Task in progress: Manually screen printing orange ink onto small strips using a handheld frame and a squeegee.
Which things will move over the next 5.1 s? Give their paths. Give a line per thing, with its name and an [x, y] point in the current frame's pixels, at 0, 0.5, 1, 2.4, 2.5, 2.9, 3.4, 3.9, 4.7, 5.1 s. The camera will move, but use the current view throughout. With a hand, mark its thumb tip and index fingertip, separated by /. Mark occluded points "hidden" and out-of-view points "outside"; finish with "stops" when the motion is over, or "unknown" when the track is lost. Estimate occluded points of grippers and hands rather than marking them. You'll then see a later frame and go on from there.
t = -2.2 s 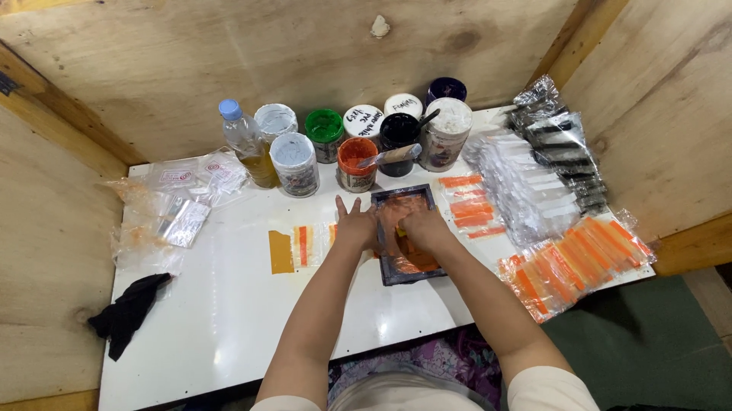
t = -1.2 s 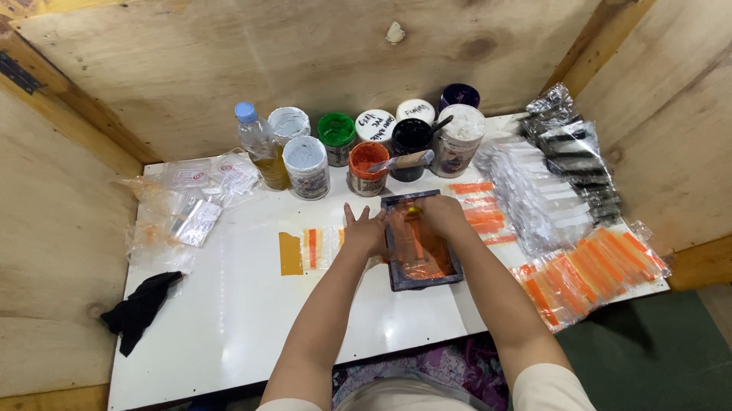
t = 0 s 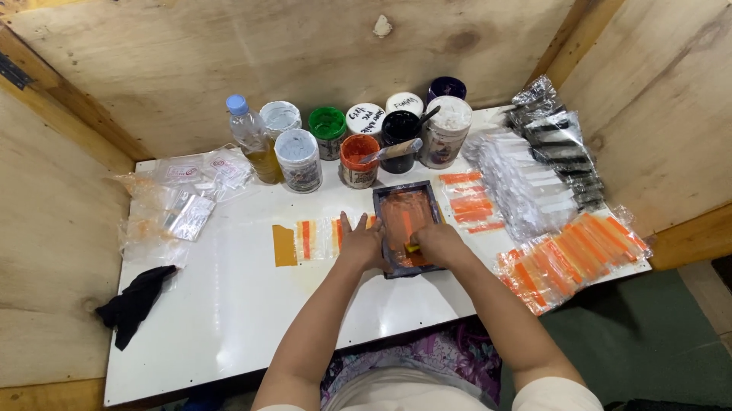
small yellow squeegee: [412, 248] [415, 203] [409, 210] [398, 216] [396, 218] [400, 234] [404, 237] [408, 252] [404, 208] [403, 211]
left hand: [393, 272]/[385, 229] [388, 240]/[385, 205] [386, 243]/[381, 210] [387, 245]/[381, 210] [385, 245]/[381, 208] [386, 246]/[381, 210] [395, 267]/[384, 223] [396, 275]/[384, 233] [394, 253]/[382, 214] [388, 252]/[381, 216]
right hand: [422, 250]/[414, 246] [418, 208]/[413, 204] [419, 212]/[418, 210] [407, 215]/[406, 219] [407, 215]/[406, 218] [413, 235]/[410, 239] [415, 238]/[411, 238] [422, 252]/[416, 254] [412, 210]/[403, 208] [414, 210]/[405, 209]

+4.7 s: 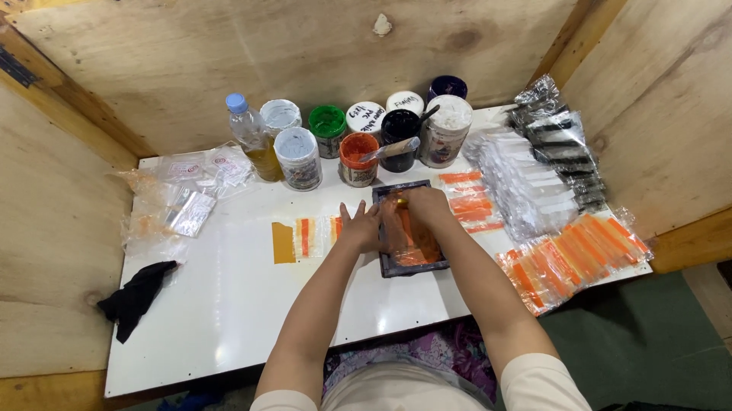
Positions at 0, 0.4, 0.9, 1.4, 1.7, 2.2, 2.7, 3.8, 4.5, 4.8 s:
small yellow squeegee: [404, 205] [403, 209] [399, 217] [404, 237] [408, 252] [411, 249] [411, 211] [402, 223] [409, 245] [403, 201]
left hand: [393, 250]/[382, 211] [388, 250]/[381, 214] [387, 251]/[380, 213] [389, 252]/[381, 214] [390, 252]/[384, 214] [391, 265]/[385, 229] [395, 268]/[384, 229] [386, 245]/[381, 212] stops
right hand: [411, 207]/[403, 206] [414, 207]/[405, 206] [409, 217]/[405, 214] [414, 245]/[413, 238] [422, 251]/[413, 251] [424, 250]/[414, 250] [417, 218]/[410, 213] [417, 236]/[408, 228] [418, 247]/[410, 246] [408, 214]/[402, 203]

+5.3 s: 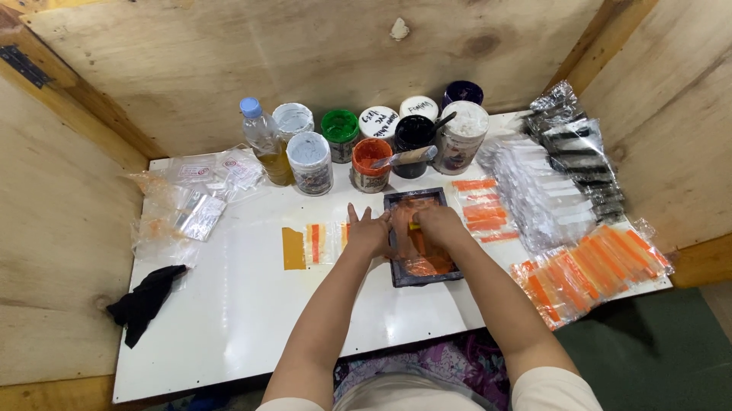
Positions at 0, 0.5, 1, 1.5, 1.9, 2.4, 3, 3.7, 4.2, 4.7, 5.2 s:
small yellow squeegee: [414, 227] [424, 267] [425, 205] [423, 217] [411, 213] [412, 230] [419, 259] [418, 207] [412, 212] [415, 239] [418, 242]
left hand: [396, 257]/[392, 222] [400, 258]/[395, 225] [396, 256]/[394, 222] [400, 257]/[393, 223] [400, 258]/[395, 230] [405, 277]/[396, 234] [399, 272]/[396, 250] [401, 234]/[391, 204] [399, 234]/[389, 204] [402, 236]/[388, 204] [401, 270]/[395, 236]
right hand: [425, 230]/[420, 229] [438, 265]/[429, 263] [428, 211]/[424, 207] [425, 222]/[423, 221] [421, 213]/[420, 215] [425, 231]/[421, 234] [434, 258]/[429, 260] [421, 215]/[416, 210] [424, 211]/[418, 213] [429, 243]/[419, 240] [429, 246]/[423, 244]

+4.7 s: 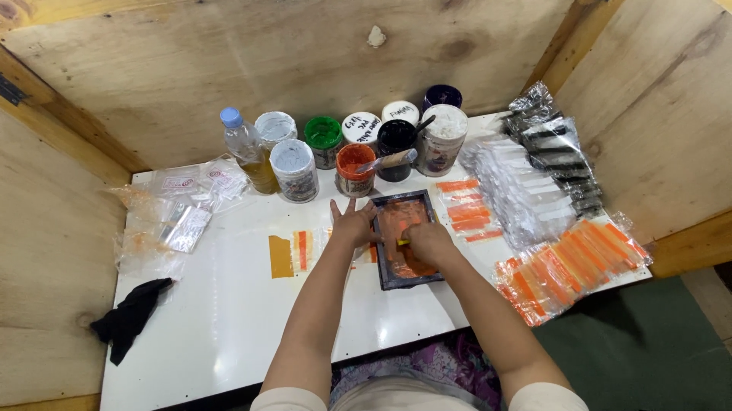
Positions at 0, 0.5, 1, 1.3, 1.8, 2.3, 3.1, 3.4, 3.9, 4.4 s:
small yellow squeegee: [403, 242] [406, 245] [411, 266] [412, 240] [401, 209] [400, 221] [409, 256] [409, 252] [414, 248] [399, 211]
left hand: [389, 240]/[375, 209] [390, 274]/[383, 240] [391, 273]/[382, 242] [386, 248]/[377, 229] [380, 230]/[378, 205] [382, 239]/[377, 206] [391, 272]/[384, 234] [390, 274]/[383, 240] [389, 260]/[384, 236] [377, 248]/[380, 207]
right hand: [417, 245]/[407, 243] [417, 248]/[411, 247] [424, 269]/[422, 267] [416, 248]/[412, 243] [410, 211]/[404, 212] [414, 221]/[411, 225] [423, 254]/[414, 252] [424, 253]/[414, 253] [418, 253]/[418, 253] [409, 211]/[405, 213]

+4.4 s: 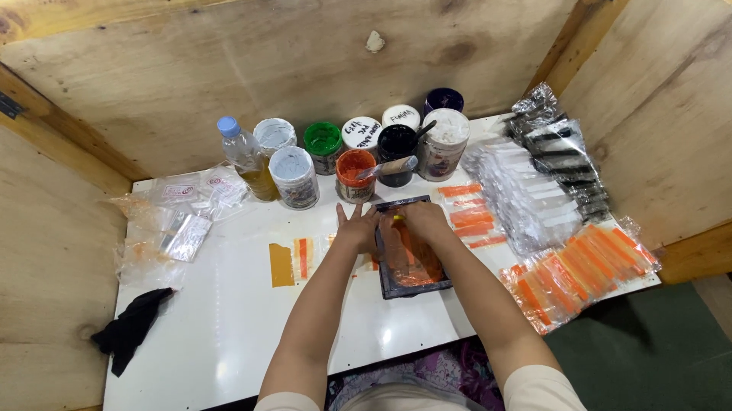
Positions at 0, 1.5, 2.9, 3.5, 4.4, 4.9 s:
small yellow squeegee: [398, 218] [414, 228] [406, 264] [407, 247] [402, 219] [404, 243]
left hand: [375, 256]/[378, 214] [378, 256]/[376, 214] [379, 257]/[375, 214] [386, 286]/[381, 243] stops
right hand: [408, 218]/[405, 220] [424, 231]/[426, 233] [415, 267]/[410, 265] [409, 255]/[407, 248] [409, 221]/[404, 216] [409, 249]/[404, 245]

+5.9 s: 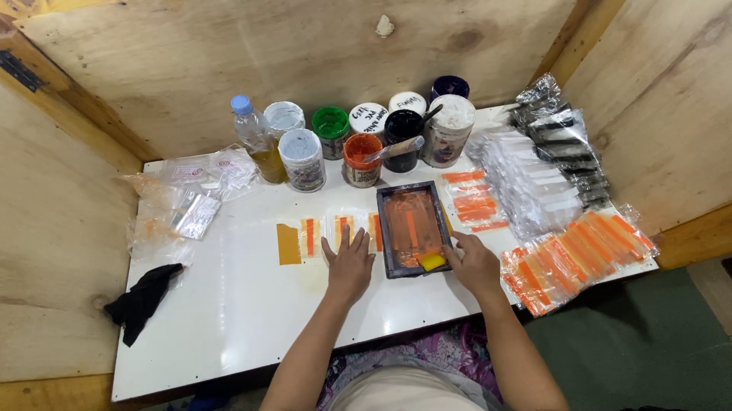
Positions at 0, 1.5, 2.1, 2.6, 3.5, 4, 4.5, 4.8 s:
dark screen printing frame with orange ink: [414, 228] [414, 228] [415, 225] [416, 224] [367, 247] [237, 269] [229, 276] [231, 278]
small yellow squeegee: [431, 261] [431, 261] [431, 261] [440, 257] [396, 275] [264, 292] [256, 302] [258, 304]
left hand: [371, 253]/[368, 236] [371, 252]/[365, 239] [371, 251]/[365, 239] [371, 253]/[365, 239] [325, 266]/[327, 258] [213, 300]/[204, 290] [207, 310]/[197, 299] [208, 312]/[200, 302]
right hand: [446, 248]/[452, 235] [444, 241]/[451, 235] [444, 240]/[451, 236] [447, 241]/[450, 237] [403, 256]/[405, 245] [266, 281]/[274, 268] [257, 289]/[262, 273] [257, 294]/[264, 275]

